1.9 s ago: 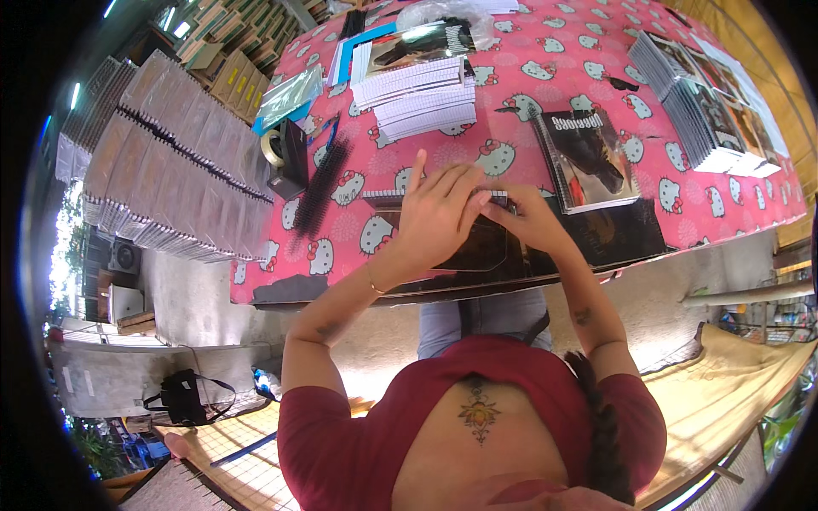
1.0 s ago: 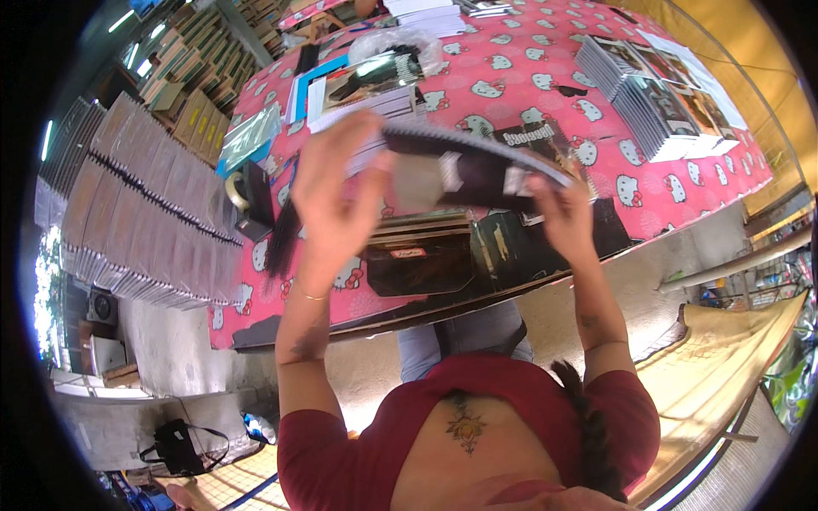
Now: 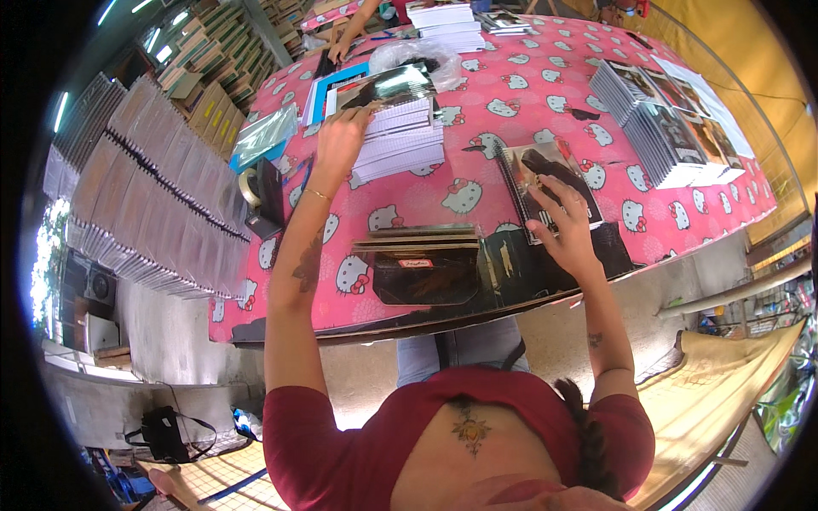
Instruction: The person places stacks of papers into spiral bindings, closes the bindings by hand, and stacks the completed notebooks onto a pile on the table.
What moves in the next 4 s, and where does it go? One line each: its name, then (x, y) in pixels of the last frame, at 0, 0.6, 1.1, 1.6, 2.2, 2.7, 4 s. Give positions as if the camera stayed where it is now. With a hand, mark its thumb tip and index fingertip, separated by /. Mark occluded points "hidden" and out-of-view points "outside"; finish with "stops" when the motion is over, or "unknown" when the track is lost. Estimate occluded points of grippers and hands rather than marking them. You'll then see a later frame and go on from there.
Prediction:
Warriors spiral notebook: (381, 89) (449, 191) (426, 226) (407, 237) (407, 237) (422, 235) (414, 237)
black spiral coil: hidden hidden hidden hidden (289, 208) (323, 260) (330, 250)
left hand: (367, 120)/(370, 108) (390, 162)/(404, 143) (376, 222)/(388, 205) (312, 221)/(302, 216) (290, 216)/(282, 203) (343, 256)/(340, 246) (369, 242)/(358, 232)
right hand: (530, 223)/(535, 189) (486, 222)/(489, 188) (456, 246)/(461, 216) (496, 242)/(509, 194) (545, 237)/(548, 208) (371, 239)/(369, 233) (392, 235)/(390, 228)

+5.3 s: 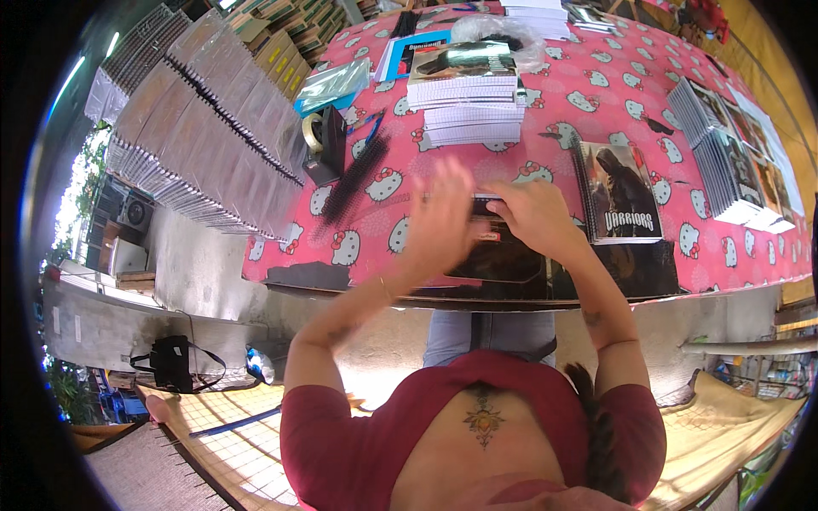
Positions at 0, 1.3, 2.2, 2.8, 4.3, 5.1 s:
Warriors spiral notebook: (492, 207) (477, 210) (467, 213) (473, 214) (616, 191) (619, 192)
black spiral coil: (428, 198) (467, 199) (467, 202) (478, 203) hidden hidden
left hand: (484, 228)/(464, 171) (508, 216)/(483, 166) (518, 263)/(501, 205) (525, 239)/(518, 195) (467, 118)/(468, 104) (443, 71)/(448, 58)
right hand: (492, 210)/(485, 187) (510, 219)/(503, 212) (511, 223)/(503, 209) (513, 224)/(509, 208) (642, 193)/(653, 176) (617, 177)/(643, 145)

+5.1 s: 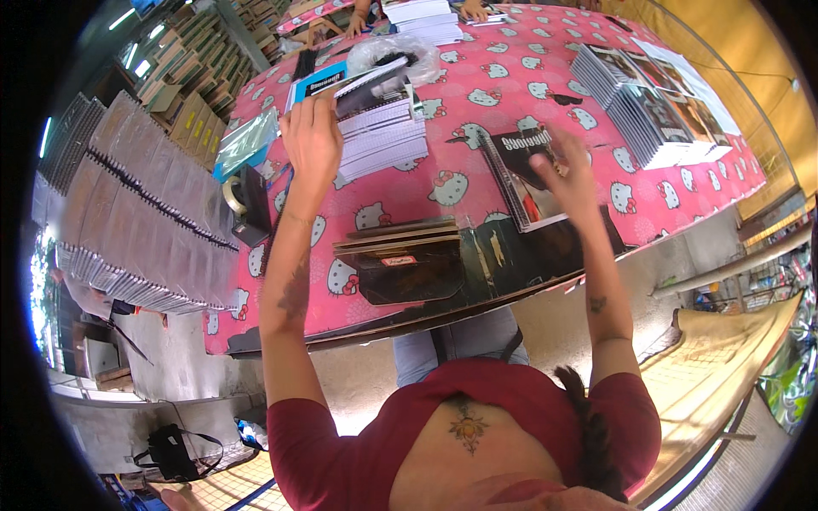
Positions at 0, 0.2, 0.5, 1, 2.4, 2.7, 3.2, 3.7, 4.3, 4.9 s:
Warriors spiral notebook: (364, 92) (425, 170) (420, 203) (397, 239) (416, 228) (414, 226) (415, 223) (417, 224) (413, 218) (411, 230)
black spiral coil: hidden hidden hidden hidden (332, 260) (325, 262) (330, 257) (334, 251) (325, 236) (355, 236)
left hand: (338, 107)/(340, 94) (385, 135)/(392, 122) (382, 191)/(389, 175) (353, 245)/(335, 219) (360, 240)/(353, 226) (362, 236)/(354, 221) (362, 234)/(355, 220) (366, 233)/(361, 220) (378, 232)/(363, 212) (410, 267)/(370, 228)
right hand: (531, 162)/(550, 124) (469, 206)/(478, 161) (451, 234)/(452, 214) (443, 239)/(445, 208) (369, 226)/(363, 217) (370, 226)/(362, 217) (371, 226)/(363, 216) (382, 223)/(377, 213) (400, 217)/(397, 211) (424, 224)/(413, 213)

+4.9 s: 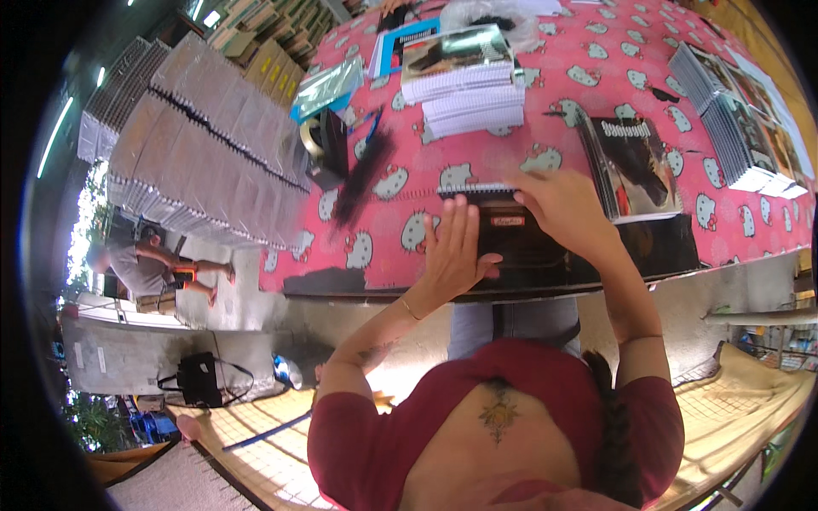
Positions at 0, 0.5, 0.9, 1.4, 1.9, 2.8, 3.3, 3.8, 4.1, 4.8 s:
Warriors spiral notebook: (505, 195) (513, 187) (526, 194) (508, 195) (493, 200) (495, 199) (507, 197) (642, 143) (635, 169) (636, 165)
black spiral coil: (441, 190) (450, 180) (465, 184) (497, 184) (494, 189) (493, 188) hidden hidden hidden hidden
left hand: (492, 233)/(459, 185) (505, 226)/(491, 167) (520, 205)/(505, 143) (531, 230)/(525, 171) (542, 248)/(540, 188) (550, 195)/(547, 187) (546, 196)/(556, 174) (532, 88)/(530, 55) (491, 87)/(488, 64) (455, 72)/(463, 58)
right hand: (518, 192)/(508, 178) (527, 186)/(515, 171) (561, 203)/(562, 171) (541, 200)/(540, 188) (540, 203)/(531, 194) (571, 193)/(565, 188) (566, 201)/(561, 186) (659, 199)/(649, 163) (629, 220)/(634, 185) (587, 185)/(601, 143)

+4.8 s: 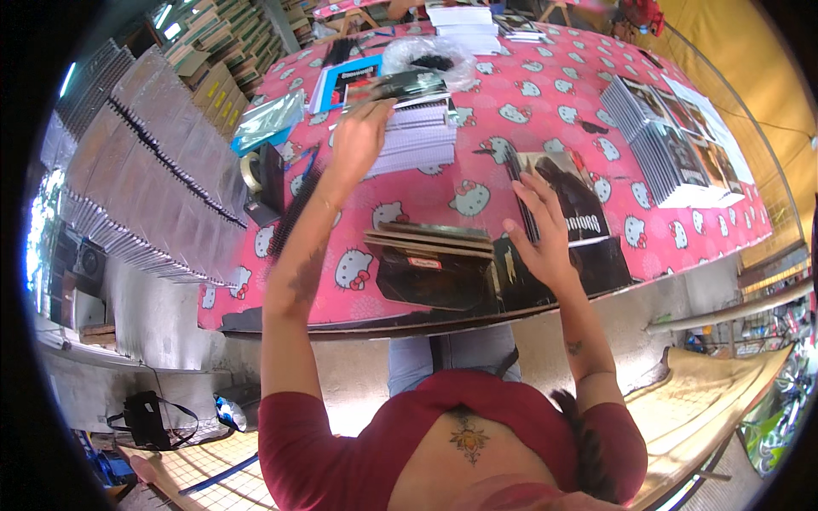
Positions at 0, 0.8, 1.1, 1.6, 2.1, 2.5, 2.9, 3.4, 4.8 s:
Warriors spiral notebook: (396, 89) (432, 244) (446, 234) (440, 233) (443, 230) (445, 228) (447, 226) (443, 227) (452, 229)
black spiral coil: hidden hidden hidden (299, 212) (338, 247) (344, 243) (347, 232) (359, 226) (382, 229)
left hand: (386, 117)/(394, 104) (416, 245)/(411, 213) (359, 222)/(352, 209) (321, 202)/(315, 194) (366, 244)/(363, 229) (364, 240)/(363, 236) (374, 239)/(370, 224) (386, 233)/(377, 218) (449, 276)/(433, 221)
right hand: (510, 221)/(523, 181) (465, 263)/(478, 228) (476, 245)/(481, 213) (396, 242)/(392, 222) (386, 230)/(385, 222) (384, 232)/(382, 224) (389, 235)/(391, 225) (414, 230)/(418, 226) (454, 228)/(446, 212)

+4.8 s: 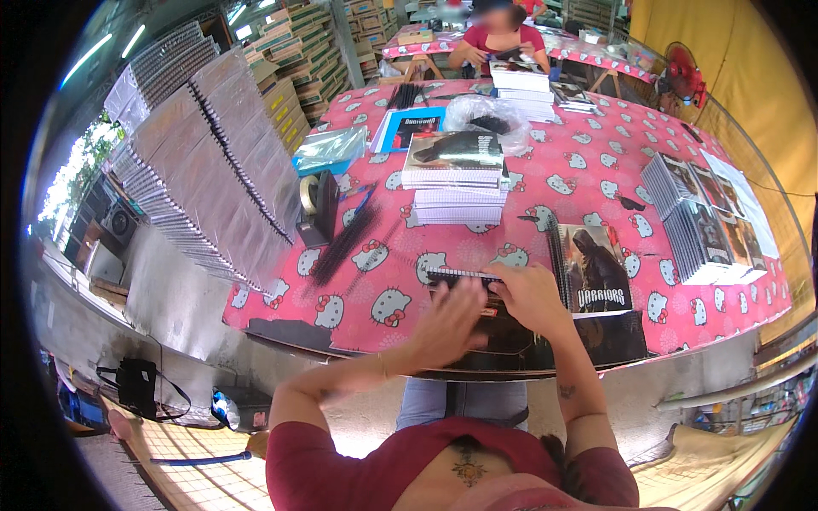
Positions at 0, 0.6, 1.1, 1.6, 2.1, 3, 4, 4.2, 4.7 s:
Warriors spiral notebook: (492, 284) (491, 291) (482, 285) (472, 286) (469, 288) (473, 291) (595, 269) stops
black spiral coil: (428, 272) (418, 279) (454, 275) (463, 277) (463, 277) (465, 280) hidden hidden hidden
left hand: (481, 327)/(476, 274) (494, 324)/(488, 268) (496, 302)/(487, 247) (503, 318)/(498, 262) (510, 335)/(505, 282) (497, 290)/(495, 282) (461, 208)/(463, 194) (455, 174)/(458, 156) (442, 156)/(454, 141)
right hand: (494, 283)/(490, 267) (519, 305)/(527, 270) (504, 294)/(511, 281) (501, 297)/(497, 288) (500, 298)/(497, 291) (520, 286)/(525, 280) (620, 271)/(629, 254) (578, 279)/(604, 248) (561, 292)/(575, 262)

